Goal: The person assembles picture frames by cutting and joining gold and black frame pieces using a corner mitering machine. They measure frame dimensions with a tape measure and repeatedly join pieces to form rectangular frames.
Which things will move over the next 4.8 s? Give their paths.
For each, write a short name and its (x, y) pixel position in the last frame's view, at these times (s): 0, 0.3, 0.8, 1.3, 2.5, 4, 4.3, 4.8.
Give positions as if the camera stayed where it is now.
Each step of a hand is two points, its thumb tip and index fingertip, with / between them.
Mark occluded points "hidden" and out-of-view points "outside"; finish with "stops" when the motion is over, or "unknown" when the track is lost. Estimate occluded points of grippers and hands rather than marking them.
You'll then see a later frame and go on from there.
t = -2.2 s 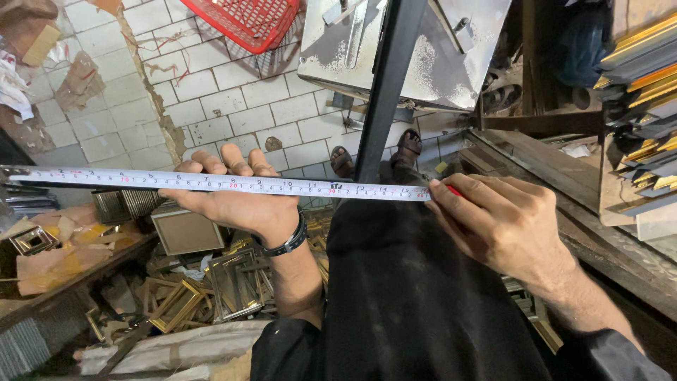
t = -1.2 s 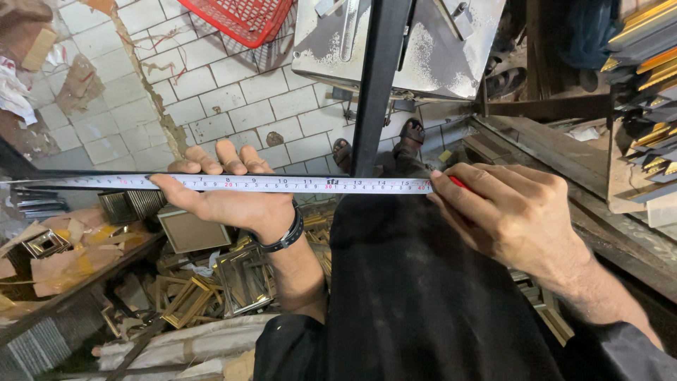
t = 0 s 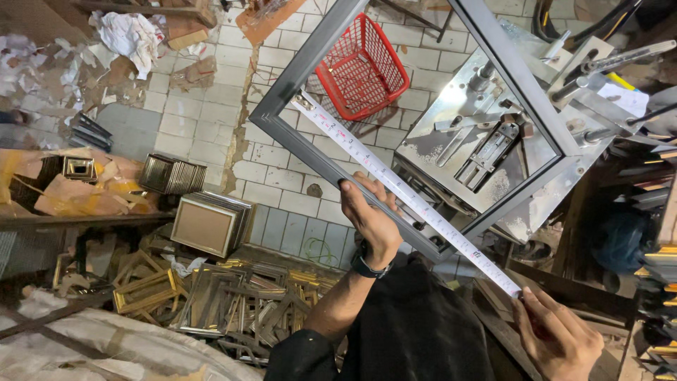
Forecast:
red tape measure: (535, 315) (535, 310) (536, 308) (559, 292) (583, 277) stops
black and gold picture frame: (413, 116) (417, 114) (421, 113) (417, 103) (423, 105) (419, 114) stops
left hand: (341, 183)/(368, 193) (339, 183)/(370, 194) (342, 180)/(371, 192) (341, 174)/(371, 182) (348, 172)/(381, 174) (355, 169)/(389, 177) stops
right hand: (520, 297)/(531, 286) (517, 295)/(527, 285) (519, 295)/(529, 286) (541, 275)/(551, 267) (558, 272)/(568, 264) (568, 273)/(575, 259) (564, 274)/(572, 265) (566, 275)/(574, 266)

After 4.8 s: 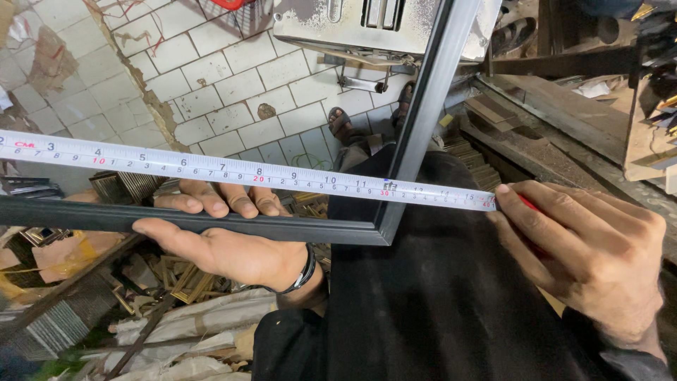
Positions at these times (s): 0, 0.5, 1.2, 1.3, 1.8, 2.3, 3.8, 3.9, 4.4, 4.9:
red tape measure: (528, 212) (503, 223) (498, 236) (501, 245) (517, 204) (521, 203) (587, 180) (594, 187) (617, 156) (657, 130)
black and gold picture frame: (201, 95) (181, 69) (281, 57) (289, 58) (211, 55) (229, 53) (216, 66) (246, 60) (220, 68) (231, 78)
left hand: (140, 232)/(203, 210) (152, 198)/(202, 178) (230, 166)/(271, 170) (219, 168)/(266, 166) (167, 180)/(232, 164) (177, 178)/(229, 164) (183, 173)/(232, 162) (202, 165)/(243, 151) (192, 154)/(236, 151) (207, 156)/(245, 152)
right hand: (503, 218)/(509, 201) (480, 215)/(486, 197) (474, 227)/(477, 210) (473, 228)/(476, 211) (491, 214)/(497, 196) (494, 211)/(497, 192) (555, 161)/(573, 145) (563, 166)/(577, 153) (584, 130)/(604, 110) (612, 126)/(631, 108)

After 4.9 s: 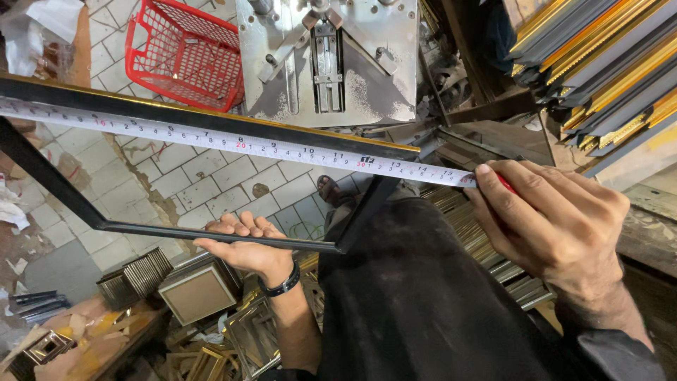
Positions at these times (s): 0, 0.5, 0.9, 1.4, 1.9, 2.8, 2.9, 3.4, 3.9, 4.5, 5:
red tape measure: (504, 188) (482, 176) (482, 182) (536, 178) (505, 154) (540, 114) (542, 110) (535, 103) (528, 96) (489, 188) (448, 220)
black and gold picture frame: (212, 175) (201, 176) (198, 175) (270, 164) (308, 171) (300, 176) (299, 178) (298, 187) (298, 189) (305, 134) (355, 84)
left hand: (195, 241)/(227, 233) (180, 245)/(218, 235) (181, 244)/(219, 236) (196, 204)/(215, 198) (228, 204)/(242, 200) (223, 211)/(242, 204) (223, 211)/(241, 204) (225, 219)/(244, 212) (222, 218)/(244, 213) (234, 169)/(254, 177) (279, 189)/(298, 192)
right hand: (479, 188)/(485, 176) (457, 175)/(463, 161) (459, 178)/(463, 166) (511, 178)/(515, 159) (489, 151)/(485, 128) (528, 139)/(519, 111) (522, 133)/(517, 108) (504, 121)/(508, 97) (508, 114)/(502, 92) (465, 195)/(457, 176) (442, 195)/(428, 189)

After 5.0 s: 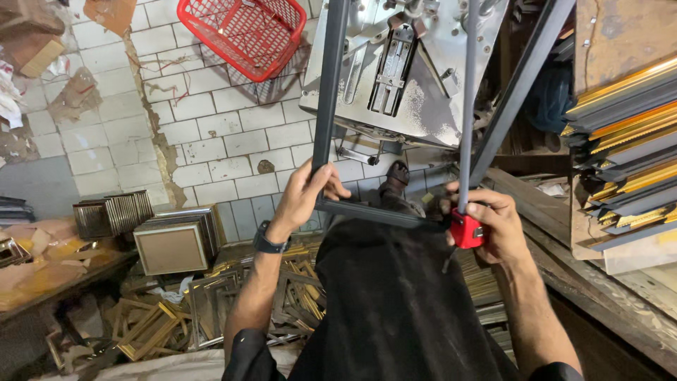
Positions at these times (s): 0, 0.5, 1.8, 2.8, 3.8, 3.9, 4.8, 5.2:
red tape measure: (467, 229) (516, 217) (549, 200) (545, 199) (647, 209) (661, 182) outside outside
black and gold picture frame: (418, 90) (381, 90) (360, 81) (348, 83) (339, 48) (349, 31) outside outside
left hand: (326, 164)/(338, 172) (234, 166)/(313, 145) (298, 147)/(303, 136) (292, 151)/(300, 140) (273, 167)/(289, 167) (279, 172)/(301, 168) (641, 44)/(661, 3) outside
right hand: (466, 206)/(455, 197) (507, 228)/(499, 210) (543, 216)/(533, 192) (547, 213)/(532, 190) outside/(668, 174) outside outside outside

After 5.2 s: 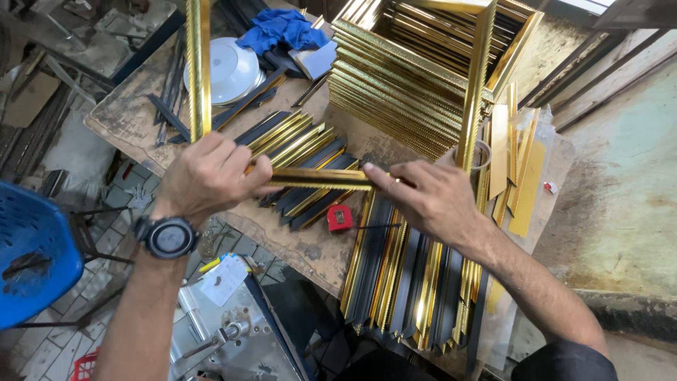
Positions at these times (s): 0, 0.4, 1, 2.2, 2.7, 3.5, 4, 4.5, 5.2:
black and gold picture frame: (336, 69) (414, 26) (401, 75) hidden hidden hidden hidden hidden hidden
long gold and black frame strip: hidden hidden hidden hidden (300, 254) (269, 334) (265, 324) (265, 329) (254, 330)
left hand: (280, 184)/(258, 160) (299, 190)/(293, 172) (290, 196)/(285, 195) outside (184, 373)/(172, 368) (208, 364)/(195, 359) (204, 354)/(191, 349) (196, 361)/(187, 355) (193, 355)/(184, 351)
right hand: (381, 194)/(368, 169) (412, 76)/(415, 58) (422, 82)/(428, 66) unknown

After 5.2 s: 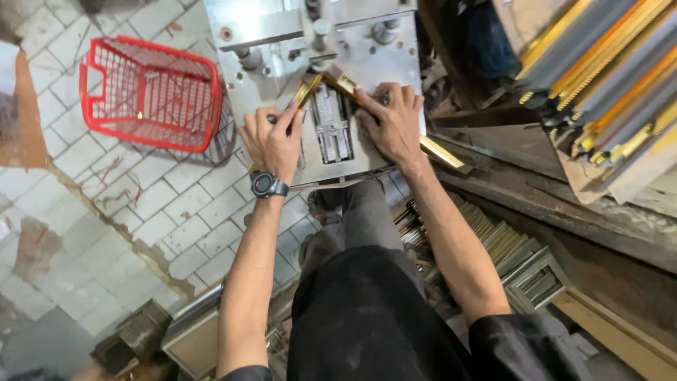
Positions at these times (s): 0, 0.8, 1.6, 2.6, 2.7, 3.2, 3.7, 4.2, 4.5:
red tape measure: hidden (613, 5) outside outside outside hidden hidden hidden hidden
short gold and black frame strip: (292, 108) hidden outside outside outside outside hidden hidden hidden
long gold and black frame strip: (394, 120) outside outside outside outside hidden hidden hidden hidden
short gold and black frame strip: hidden hidden hidden outside (533, 8) (342, 157) (334, 111) (337, 119) (334, 121)
long gold and black frame strip: hidden hidden hidden (627, 106) (612, 100) (628, 143) (428, 131) (426, 136) (425, 138)
left hand: (299, 115)/(292, 103) (546, 69)/(586, 27) (653, 11)/outside (546, 6)/outside (518, 46)/(507, 18) (338, 184)/(338, 161) (338, 122)/(336, 102) (339, 129)/(338, 113) (339, 133)/(336, 118)
right hand: (364, 116)/(362, 90) (652, 125)/outside outside (592, 123)/(622, 121) (577, 112)/(609, 107) (580, 192)/(608, 165) (412, 135)/(415, 120) (405, 127)/(399, 113) (405, 130)/(398, 113)

